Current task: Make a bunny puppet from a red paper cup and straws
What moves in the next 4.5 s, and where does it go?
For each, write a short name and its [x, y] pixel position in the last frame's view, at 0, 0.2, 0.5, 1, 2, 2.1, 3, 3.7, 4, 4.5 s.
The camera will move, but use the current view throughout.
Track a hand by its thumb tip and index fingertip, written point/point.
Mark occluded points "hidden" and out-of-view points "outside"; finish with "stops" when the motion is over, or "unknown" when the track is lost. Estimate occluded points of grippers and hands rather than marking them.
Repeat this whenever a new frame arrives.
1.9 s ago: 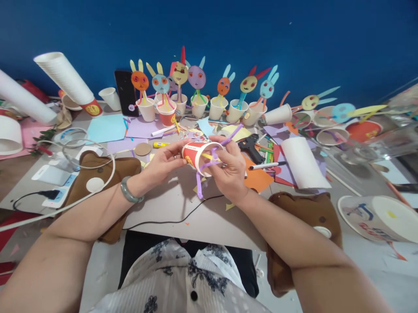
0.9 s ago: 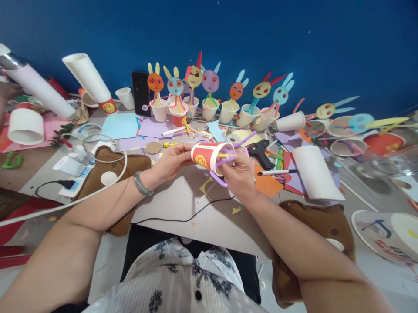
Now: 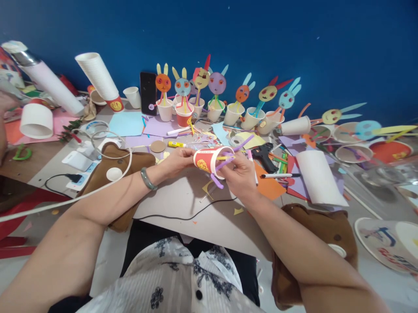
red paper cup with purple and yellow straws: [212, 161] [211, 161] [210, 160] [211, 153] [223, 158] [222, 158] [229, 147] [211, 161] [207, 164] [204, 167]
left hand: [207, 160]/[204, 162] [207, 161]/[206, 161] [209, 162]/[210, 161] [206, 157]/[210, 155] [213, 164]/[217, 171] [214, 164]/[216, 171] [209, 162]/[212, 165] [204, 157]/[205, 141] [207, 155]/[207, 149] [210, 157]/[204, 157]
right hand: [215, 160]/[212, 161] [215, 158]/[212, 161] [217, 158]/[215, 161] [233, 157]/[221, 154] [208, 166]/[209, 154] [208, 163]/[210, 151] [221, 148]/[216, 149] [198, 171]/[202, 164] [194, 176]/[199, 167] [192, 179]/[195, 171]

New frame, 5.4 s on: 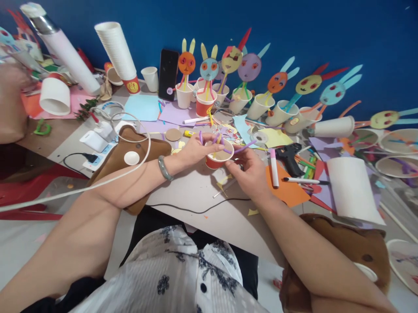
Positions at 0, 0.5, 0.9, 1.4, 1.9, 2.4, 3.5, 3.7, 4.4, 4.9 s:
red paper cup with purple and yellow straws: [218, 156] [218, 156] [218, 156] [216, 155] [212, 157] [216, 159] [223, 161] [223, 162] [223, 162] [230, 161]
left hand: [230, 146]/[223, 146] [230, 149]/[224, 148] [229, 149]/[224, 149] [228, 143]/[221, 143] [226, 144]/[224, 134] [230, 145]/[228, 143] [230, 152]/[222, 154] [227, 152]/[221, 155] [231, 152]/[225, 158] [229, 155]/[229, 155]
right hand: [222, 160]/[228, 149] [230, 153]/[233, 151] [232, 152]/[234, 153] [229, 155]/[234, 154] [232, 154]/[237, 155] [216, 169]/[229, 142] [216, 167]/[227, 146] [215, 167]/[226, 146] [215, 173]/[229, 144] [216, 170]/[221, 149]

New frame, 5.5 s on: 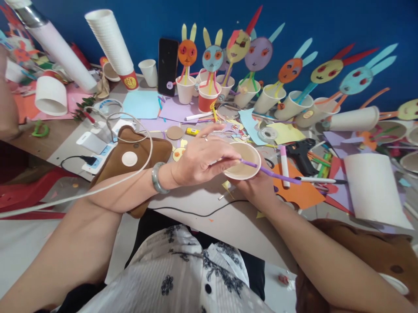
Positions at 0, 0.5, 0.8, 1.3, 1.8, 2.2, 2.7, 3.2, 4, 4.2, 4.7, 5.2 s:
red paper cup with purple and yellow straws: [240, 163] [240, 161] [238, 158] [232, 156] [233, 155] [232, 153] [229, 156] [237, 148] [226, 144] [229, 148] stops
left hand: [238, 162]/[237, 160] [238, 157]/[236, 156] [236, 153]/[232, 150] [235, 137]/[223, 138] [235, 136]/[223, 138] [233, 132]/[221, 133] [236, 137]/[224, 141] [225, 128]/[220, 111] [242, 142]/[238, 142] [248, 150]/[239, 151] [250, 153]/[239, 155] [250, 158]/[239, 159]
right hand: [222, 173]/[232, 149] [222, 172]/[231, 149] [221, 171]/[231, 150] [221, 172]/[231, 155] [222, 173]/[232, 151] [223, 172]/[232, 149] [223, 171]/[230, 152] [230, 164]/[237, 150] [228, 166]/[227, 166] [230, 164]/[226, 169] [230, 166]/[228, 171] [230, 168]/[228, 170]

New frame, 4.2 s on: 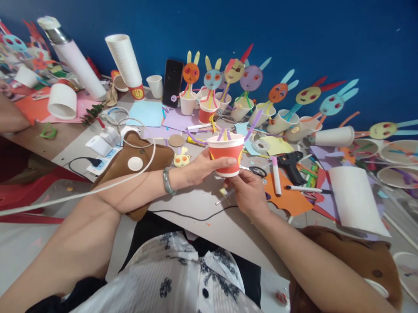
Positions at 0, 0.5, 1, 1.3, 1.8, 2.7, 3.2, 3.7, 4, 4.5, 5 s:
red paper cup with purple and yellow straws: [226, 156] [226, 156] [227, 158] [227, 157] [227, 156] [226, 154] [228, 156] [234, 164] [236, 159] [227, 166] [220, 169]
left hand: [242, 157]/[234, 159] [243, 160]/[235, 162] [244, 164]/[235, 165] [243, 164]/[236, 161] [244, 165]/[235, 154] [244, 167]/[233, 154] [243, 169]/[234, 159] [243, 179]/[242, 166] [228, 149]/[226, 118] [232, 161]/[225, 161] [226, 157]/[221, 156]
right hand: [226, 170]/[223, 175] [226, 172]/[225, 177] [226, 173]/[225, 176] [226, 173]/[224, 177] [226, 173]/[224, 177] [225, 173]/[223, 178] [224, 174]/[222, 178] [222, 178]/[226, 163] [223, 171]/[234, 159] [217, 176]/[223, 156] [211, 184]/[218, 164]

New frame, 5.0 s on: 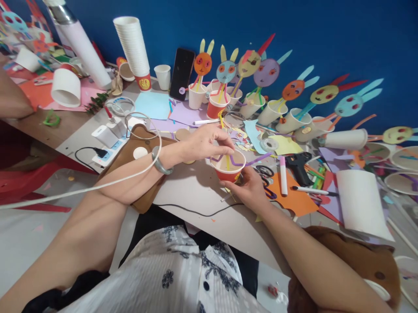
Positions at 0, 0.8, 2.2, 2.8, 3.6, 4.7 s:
red paper cup with purple and yellow straws: [229, 166] [228, 166] [242, 163] [236, 155] [239, 158] [241, 163]
left hand: [238, 154]/[231, 153] [236, 156]/[228, 159] [250, 168]/[245, 137] [249, 163]/[244, 153] [252, 169]/[251, 150] [254, 176]/[253, 159]
right hand: [218, 181]/[226, 161] [217, 179]/[225, 163] [231, 171]/[239, 149] [243, 165]/[247, 158] [259, 157]/[258, 155] [238, 170]/[246, 145]

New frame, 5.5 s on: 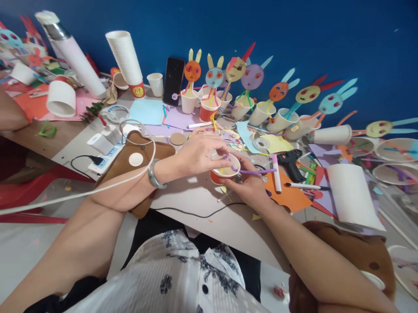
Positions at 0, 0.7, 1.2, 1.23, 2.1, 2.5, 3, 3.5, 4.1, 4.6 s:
red paper cup with purple and yellow straws: [224, 170] [223, 169] [224, 165] [224, 165] [227, 180] [228, 180] [227, 180] [227, 179] [225, 178] [221, 164]
left hand: [236, 162]/[225, 158] [227, 156]/[224, 160] [230, 158]/[224, 157] [230, 159]/[224, 157] [229, 165]/[225, 168] [229, 164]/[227, 170] [230, 163]/[225, 171] [234, 165]/[230, 166] [232, 161]/[229, 164] [224, 149]/[223, 151]
right hand: [217, 178]/[225, 155] [217, 176]/[224, 151] [221, 173]/[233, 149] [221, 173]/[233, 149] [229, 169]/[231, 167] [230, 168]/[231, 168] [230, 169]/[232, 169] [232, 167]/[233, 167] [231, 168]/[232, 162] [236, 163]/[237, 158]

